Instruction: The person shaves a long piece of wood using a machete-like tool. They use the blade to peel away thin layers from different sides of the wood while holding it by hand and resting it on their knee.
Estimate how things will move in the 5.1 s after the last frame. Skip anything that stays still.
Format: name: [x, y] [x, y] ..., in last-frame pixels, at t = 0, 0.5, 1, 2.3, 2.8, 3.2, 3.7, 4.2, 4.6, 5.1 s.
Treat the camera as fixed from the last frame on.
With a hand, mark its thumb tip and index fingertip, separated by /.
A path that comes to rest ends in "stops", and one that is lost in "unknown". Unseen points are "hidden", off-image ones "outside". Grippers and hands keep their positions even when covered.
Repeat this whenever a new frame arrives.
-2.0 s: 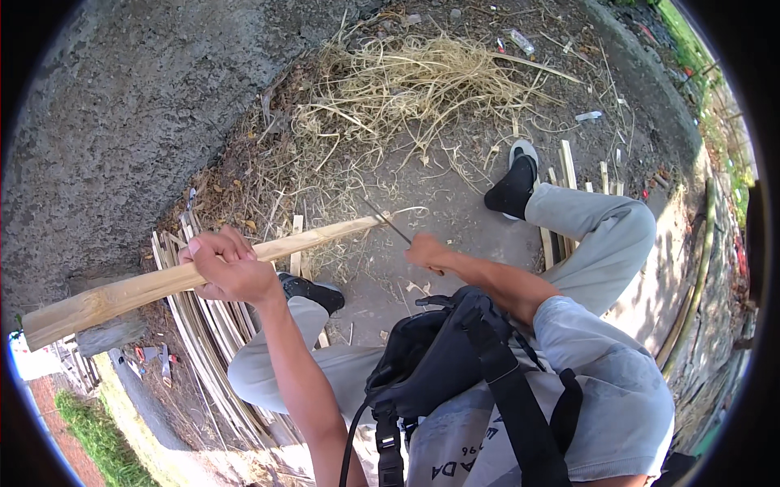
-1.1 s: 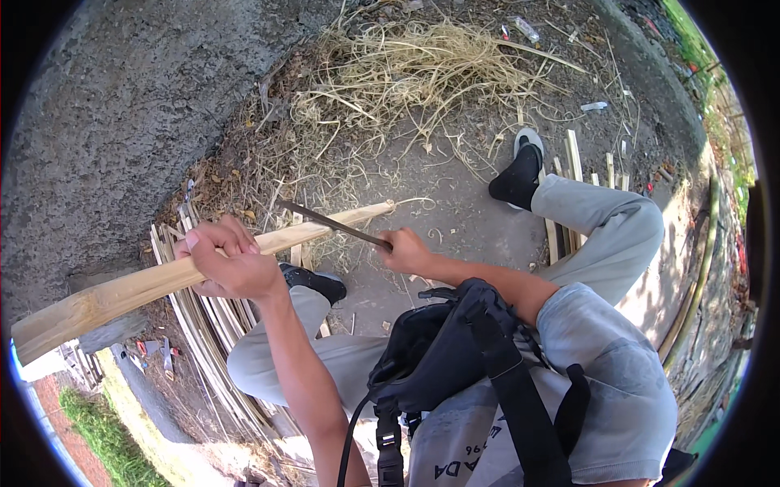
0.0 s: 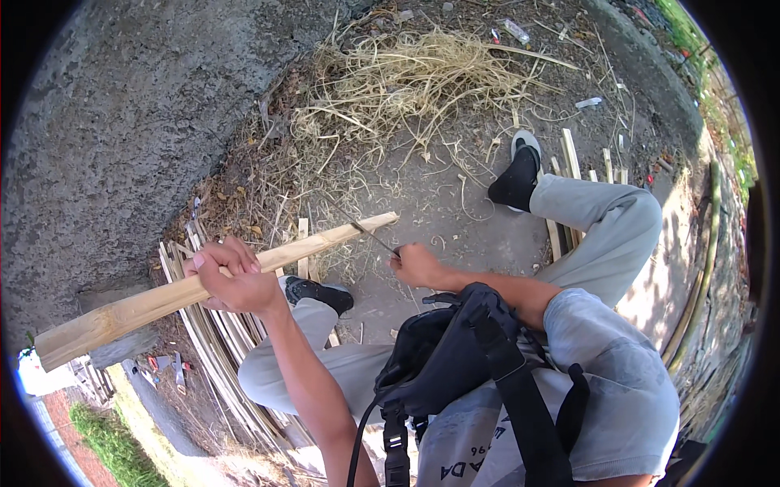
long split bamboo strip: [271, 259] [272, 256] [272, 256] [273, 254] [264, 263] [268, 256] [268, 260] [258, 286] [263, 292] [266, 292]
machete with wooden handle: [375, 240] [376, 231] [361, 234] [409, 234] [372, 236] [406, 228] [409, 230] [423, 184] [446, 167] [442, 171]
left hand: [197, 252]/[220, 264] [193, 253]/[207, 255] [195, 246]/[215, 260] [197, 249]/[207, 255] [191, 262]/[201, 262] [195, 252]/[207, 256] [198, 255]/[213, 264] [158, 308]/[182, 320] [149, 337]/[172, 347] [143, 340]/[168, 348]
right hand: [393, 259]/[401, 261] [398, 254]/[409, 255] [388, 257]/[396, 257] [428, 257]/[435, 261] [392, 250]/[396, 249] [419, 240]/[428, 255] [424, 243]/[433, 256] [420, 208]/[430, 215] [436, 190]/[446, 195] [438, 192]/[443, 200]

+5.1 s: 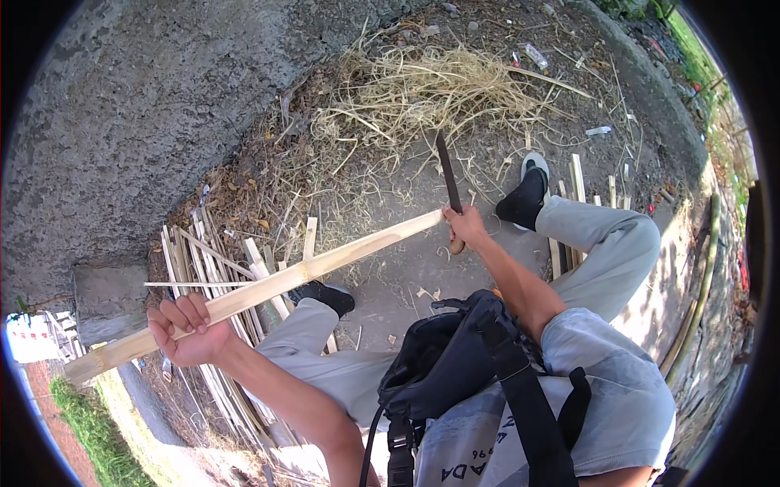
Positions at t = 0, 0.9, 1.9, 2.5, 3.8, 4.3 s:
long split bamboo strip: [273, 286] [254, 282] [249, 260] [258, 257] [284, 270] [291, 268]
machete with wooden handle: [450, 185] [474, 174] [367, 208] [329, 232] [330, 243] [373, 234]
left hand: [146, 320]/[170, 331] [139, 318]/[161, 331] [177, 270]/[192, 248] [179, 278]/[214, 252] [193, 318]/[232, 286] [201, 315]/[242, 285]
right hand: [444, 205]/[448, 214] [464, 181]/[459, 185] [389, 211]/[394, 232] [351, 242]/[369, 259] [366, 263]/[379, 278] [385, 252]/[395, 263]

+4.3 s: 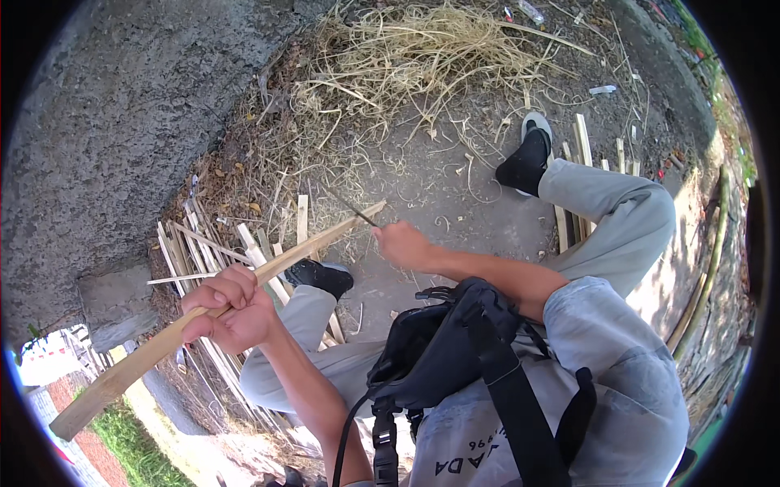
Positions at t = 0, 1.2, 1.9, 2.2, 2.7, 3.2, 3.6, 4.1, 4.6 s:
long split bamboo strip: [262, 273] [253, 279] [247, 280] [247, 281] [248, 283] [226, 279] [192, 268] [239, 256] [250, 262]
machete with wooden handle: [360, 214] [357, 219] [382, 218] [393, 221] [411, 225] [409, 217] [320, 205] [317, 214] [368, 215]
left hand: [180, 334]/[215, 297] [169, 333]/[203, 305] [168, 336]/[201, 309] [165, 336]/[197, 311] [170, 332]/[202, 307] [161, 328]/[175, 284] [156, 281]/[173, 254] [164, 280]/[197, 262] [180, 294]/[205, 271]
right hand: [374, 233]/[386, 242] [369, 227]/[382, 237] [392, 228]/[404, 235] [405, 232]/[416, 239] [416, 234]/[427, 240] [422, 226]/[433, 233] [348, 213]/[369, 232] [352, 231]/[372, 242] [372, 225]/[389, 233]

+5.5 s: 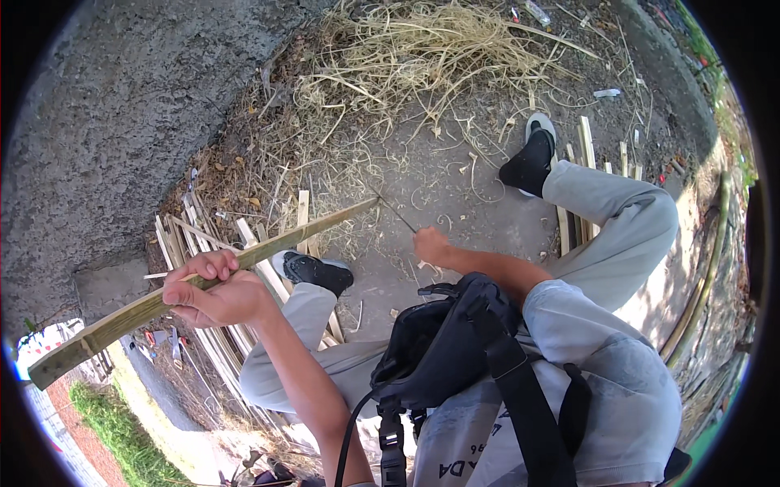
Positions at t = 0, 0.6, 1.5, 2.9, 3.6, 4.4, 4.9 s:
long split bamboo strip: [250, 257] [225, 284] [218, 306] [219, 328] [211, 328] [208, 320] [203, 325]
machete with wooden handle: [402, 219] [405, 203] [426, 208] [398, 227] [380, 225] [398, 145] [408, 78]
left hand: [159, 299]/[186, 269] [139, 324]/[164, 306] [138, 361]/[149, 334] [153, 398]/[172, 374] [153, 406]/[165, 382] [150, 395]/[163, 371] [148, 395]/[162, 370]
right hand: [412, 234]/[421, 240] [415, 216]/[428, 229] [435, 210]/[453, 229] [406, 231]/[421, 229] [395, 227]/[408, 218] [418, 144]/[424, 138] [410, 79]/[429, 93]

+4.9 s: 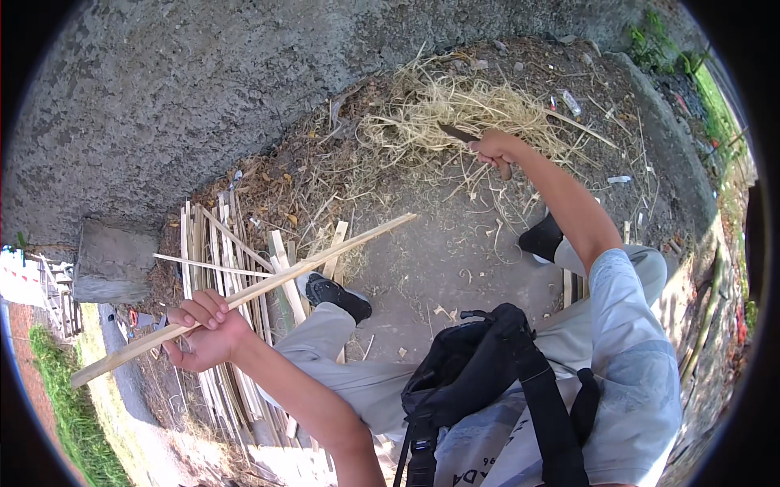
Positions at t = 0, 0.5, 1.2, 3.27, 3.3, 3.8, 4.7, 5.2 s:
long split bamboo strip: [253, 291] [283, 283] [300, 237] [359, 247] [362, 245] [348, 250] [336, 253] [335, 253]
machete with wooden handle: [470, 141] [493, 264] [463, 246] [436, 252] [435, 251] [408, 268] [422, 271] [437, 265]
left hand: [159, 341]/[188, 321] [203, 304]/[229, 297] [241, 227]/[255, 206] [252, 222]/[291, 250] [256, 217]/[294, 245] [235, 235]/[279, 257] [230, 233]/[271, 259] [231, 233]/[266, 250]
right hand: [471, 142]/[484, 157] [508, 286]/[515, 286] [474, 257]/[481, 266] [440, 270]/[444, 279] [446, 266]/[451, 276] [427, 280]/[431, 288] [442, 287]/[445, 296] [454, 281]/[458, 289]

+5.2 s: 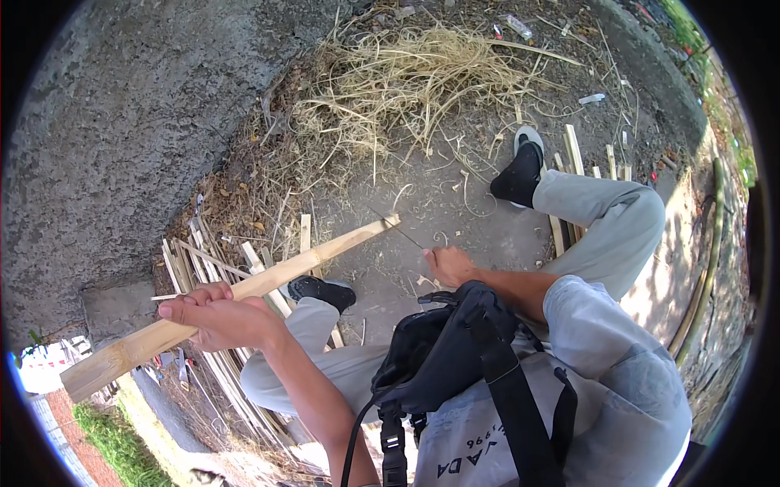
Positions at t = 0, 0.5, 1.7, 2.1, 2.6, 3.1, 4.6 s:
machete with wooden handle: [406, 236] [401, 237] [358, 252] [350, 249] [346, 257] [312, 245] [340, 240]
left hand: [156, 305]/[194, 303] [154, 303]/[193, 305] [154, 303]/[183, 298] [165, 312]/[196, 311] [170, 312]/[206, 318] [178, 292]/[207, 304] [192, 289]/[211, 314]
right hand: [426, 250]/[435, 256] [421, 252]/[429, 260] [382, 259]/[392, 266] [388, 260]/[395, 262] [381, 265]/[391, 266] [358, 247]/[383, 252] [366, 243]/[385, 250]

